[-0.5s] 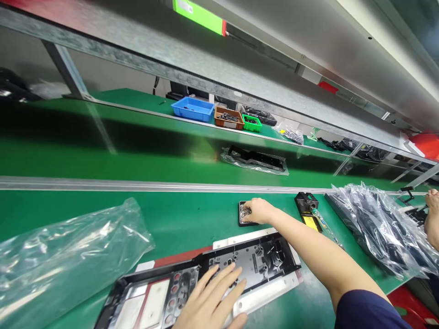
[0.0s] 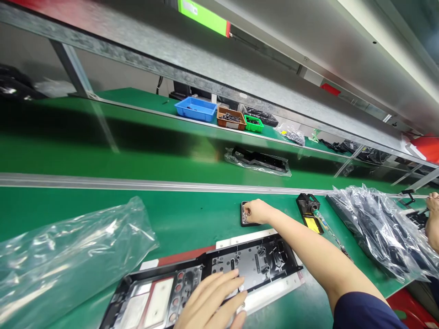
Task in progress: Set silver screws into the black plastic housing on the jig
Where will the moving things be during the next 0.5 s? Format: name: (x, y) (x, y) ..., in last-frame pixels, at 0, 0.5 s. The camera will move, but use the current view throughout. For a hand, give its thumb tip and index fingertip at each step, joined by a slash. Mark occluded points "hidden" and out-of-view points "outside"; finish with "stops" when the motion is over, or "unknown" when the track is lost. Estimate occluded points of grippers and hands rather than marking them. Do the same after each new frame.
right hand: (246, 218)/(248, 216) (248, 209)/(252, 211)

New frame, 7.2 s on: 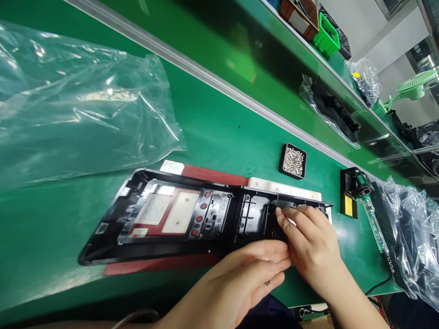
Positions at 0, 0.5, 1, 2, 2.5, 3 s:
handful of silver screws: hidden (268, 282) (267, 280) (270, 301) (269, 305) (268, 309)
small silver screw: hidden hidden hidden (292, 255) (274, 234) (277, 235)
right hand: (288, 224)/(275, 211) (285, 206)/(277, 214) (289, 215)/(282, 219) (299, 259)/(286, 270) (284, 234)/(275, 239) (288, 241)/(276, 239)

